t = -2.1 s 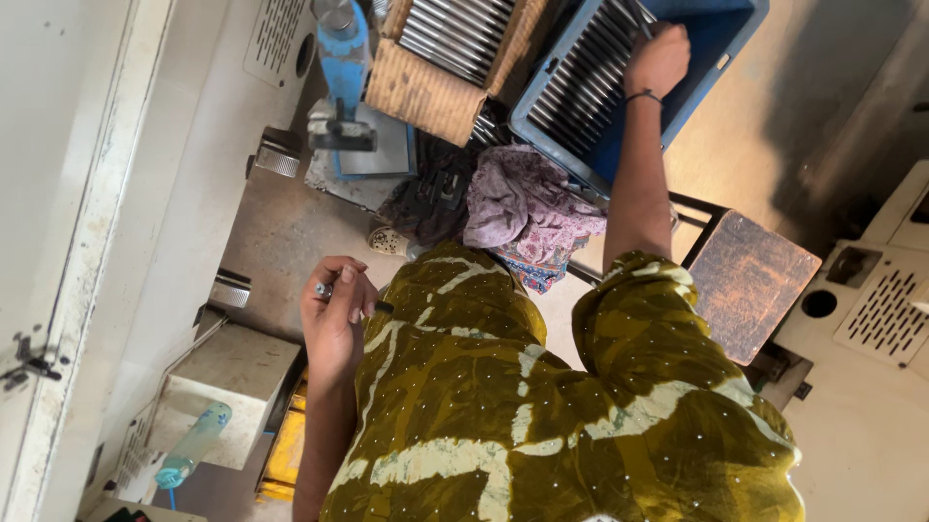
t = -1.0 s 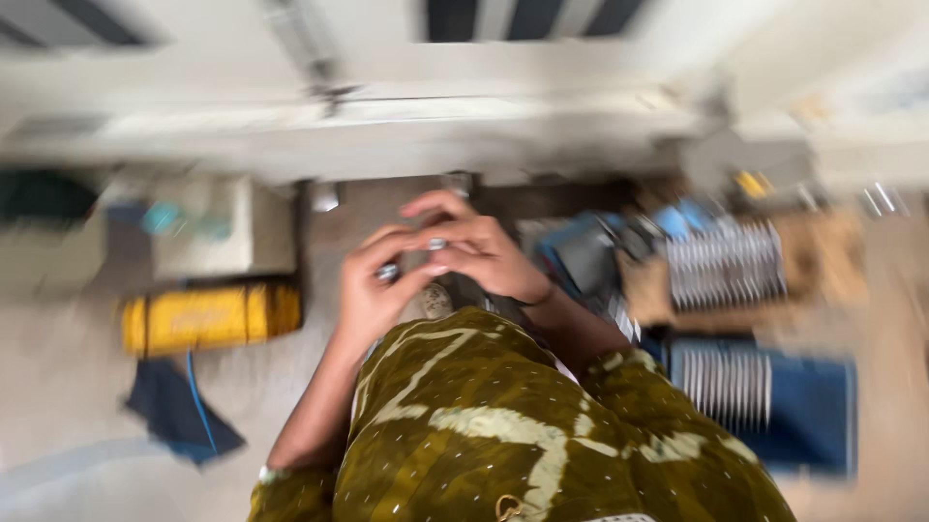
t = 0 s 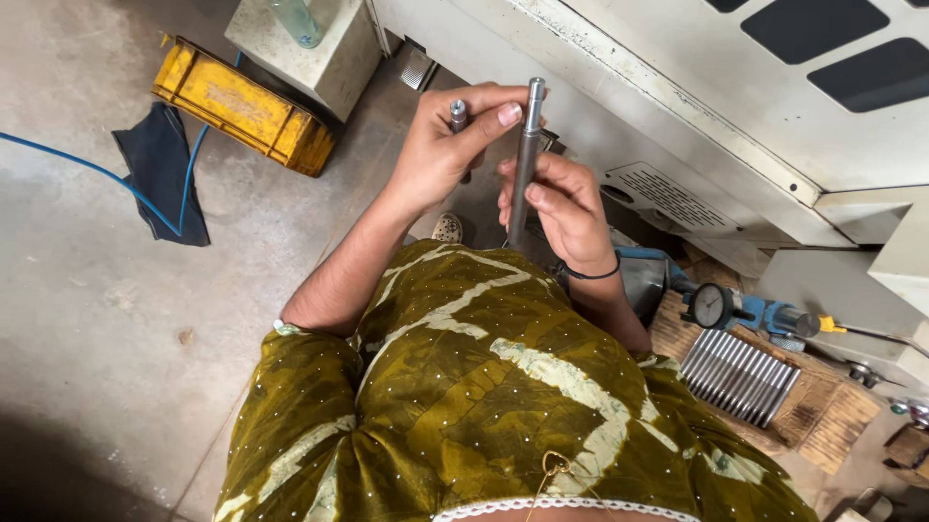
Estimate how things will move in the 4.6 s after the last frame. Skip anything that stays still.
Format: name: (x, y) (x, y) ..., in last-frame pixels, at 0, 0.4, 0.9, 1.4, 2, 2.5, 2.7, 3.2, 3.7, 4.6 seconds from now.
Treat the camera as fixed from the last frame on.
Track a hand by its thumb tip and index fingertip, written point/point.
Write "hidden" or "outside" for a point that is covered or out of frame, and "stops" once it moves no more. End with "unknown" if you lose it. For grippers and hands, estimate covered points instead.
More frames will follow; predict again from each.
steel rod with machined tip: (460, 130) (450, 137) (458, 172) (457, 189) (416, 148) (438, 159) (443, 158) (441, 160) (434, 152) (431, 164)
steel rod with machined tip: (525, 160) (514, 174) (528, 161) (531, 178) (490, 154) (498, 153) (495, 155) (491, 153) (484, 139) (543, 131)
left hand: (512, 116)/(531, 96) (511, 141)/(531, 91) (518, 172)/(530, 144) (512, 187)/(518, 177) (460, 123)/(463, 89) (417, 100)/(465, 98) (430, 105)/(466, 82) (449, 113)/(472, 86) (478, 144)/(482, 124) (478, 157)/(475, 137)
right hand: (531, 189)/(507, 170) (524, 198)/(488, 186) (500, 183)/(498, 165) (496, 165)/(501, 134) (488, 171)/(474, 157) (495, 169)/(481, 155) (494, 171)/(480, 155) (490, 169)/(475, 154) (476, 168)/(472, 151) (560, 130)/(529, 123)

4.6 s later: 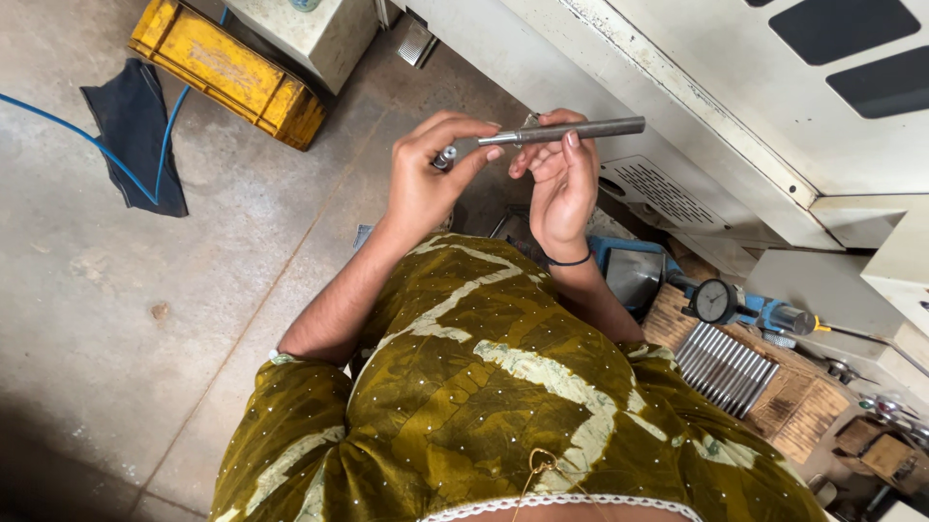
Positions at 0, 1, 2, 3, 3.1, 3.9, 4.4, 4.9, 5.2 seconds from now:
steel rod with machined tip: (444, 158) (443, 161) (423, 151) (414, 22) (415, 16) outside outside outside outside
steel rod with machined tip: (562, 132) (536, 129) (527, 134) (545, 109) (542, 103) (575, 2) outside outside outside
left hand: (493, 154)/(492, 134) (476, 145)/(469, 169) (459, 148)/(460, 133) outside/(468, 2) outside outside outside outside outside
right hand: (579, 132)/(547, 123) (538, 123)/(507, 124) (551, 113)/(515, 126) (567, 91)/(535, 99) (565, 85)/(533, 94) outside outside outside outside

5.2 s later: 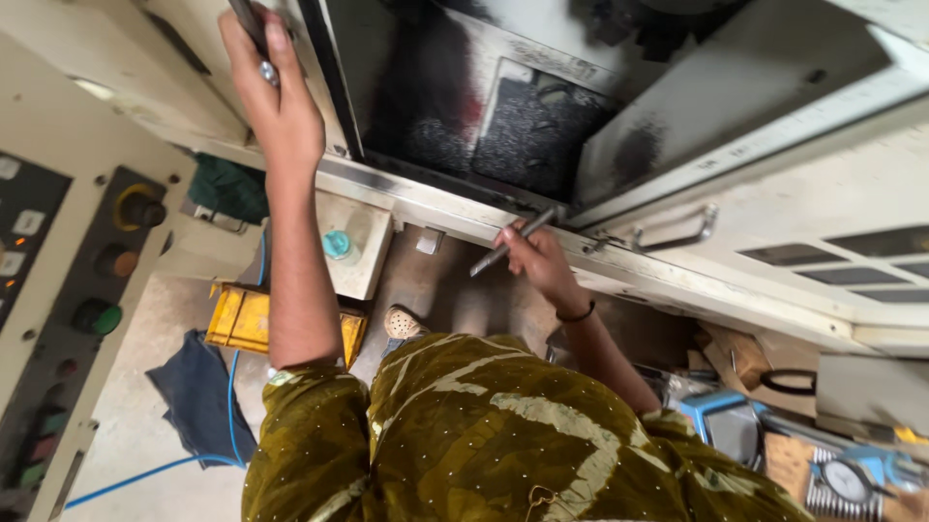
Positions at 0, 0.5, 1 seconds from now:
steel rod with machined tip: (269, 73) (196, 30) (204, 46)
steel rod with machined tip: (515, 241) outside outside
white sliding machine door with windows: (167, 51) (115, 47) (62, 8)
left hand: (276, 26)/(280, 27) outside (173, 2)/outside
right hand: (507, 225)/(496, 244) outside outside

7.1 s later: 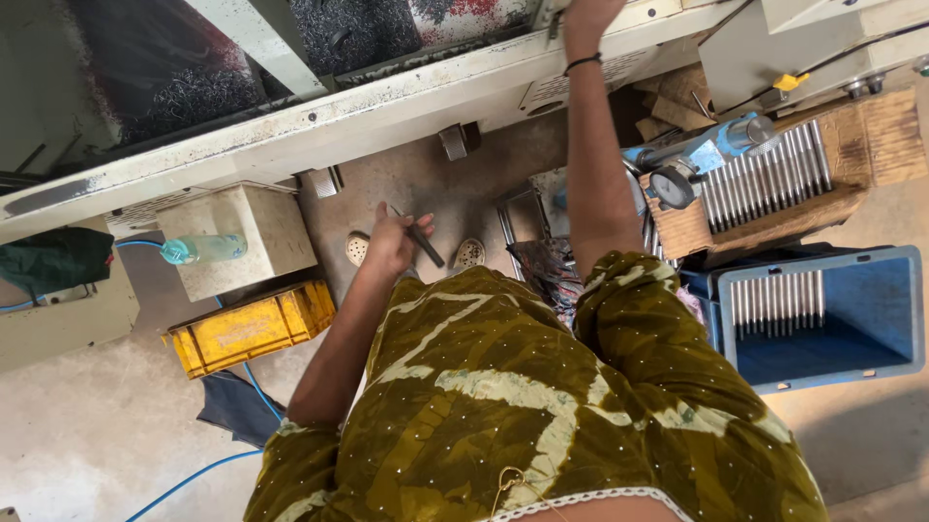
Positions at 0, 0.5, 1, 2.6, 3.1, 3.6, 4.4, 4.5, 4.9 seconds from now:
steel rod with machined tip: (417, 236) (406, 237) (415, 181) hidden outside outside outside stops
left hand: (411, 207)/(378, 194) (407, 210)/(416, 189) (408, 142)/(434, 135) unknown

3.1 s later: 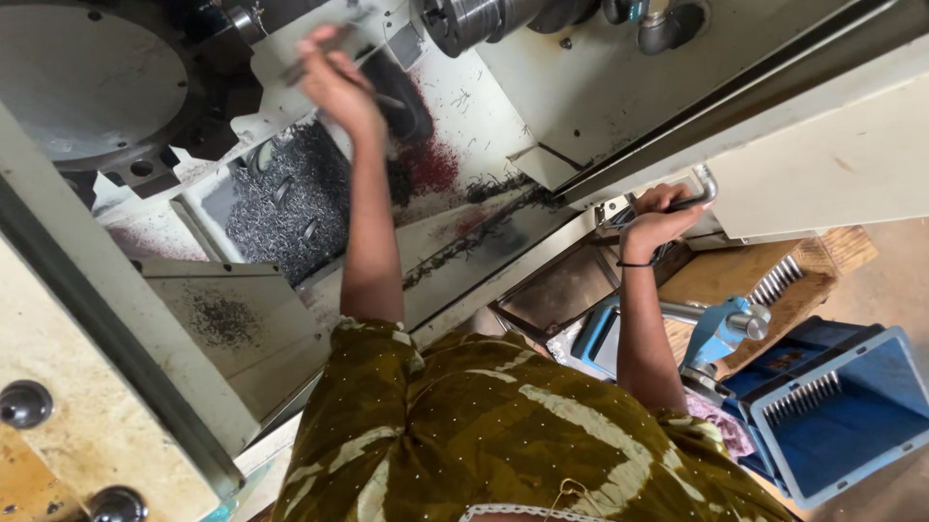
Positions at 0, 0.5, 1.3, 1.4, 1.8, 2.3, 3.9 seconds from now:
steel rod with machined tip: (315, 55) (393, 37) (408, 18) (404, 21) (406, 16) (404, 12) outside
machined steel rod: (377, 96) (422, 102) hidden hidden hidden (362, 116) hidden
left hand: (280, 20)/(324, 3) (368, 17)/outside (369, 21)/(372, 0) (381, 34)/(374, 5) (409, 34)/(376, 5) (401, 36)/(374, 14) (401, 28)/outside
right hand: (718, 194)/(673, 199) (717, 192)/(672, 199) (731, 185)/(677, 188) (731, 184)/(676, 187) (726, 180)/(673, 185) (718, 193)/(670, 194) (726, 174)/(681, 174)

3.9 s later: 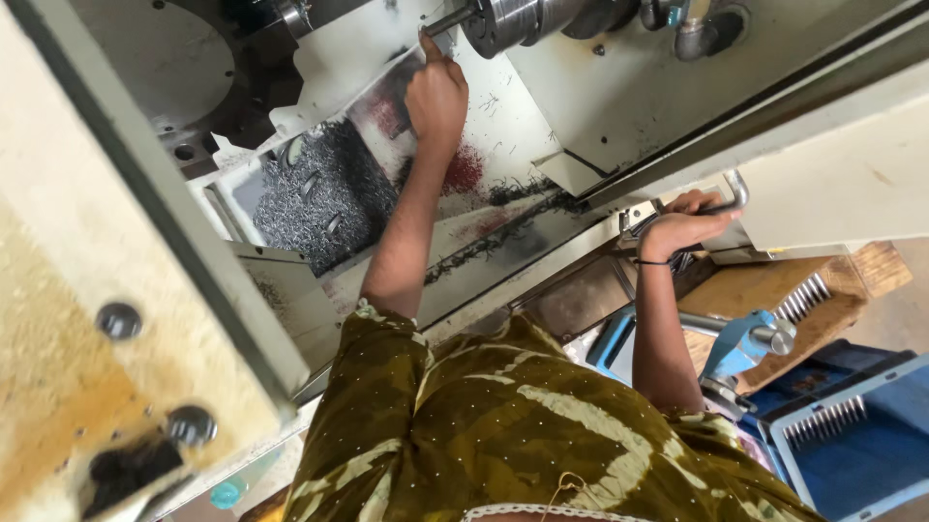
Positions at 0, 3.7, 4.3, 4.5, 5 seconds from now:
white sliding machine door with windows: (842, 162) (532, 399) (693, 412) stops
left hand: (444, 51)/(415, 16) (292, 316)/(300, 302) outside outside outside
right hand: (759, 208)/(712, 205) (331, 344)/(313, 336) outside outside outside

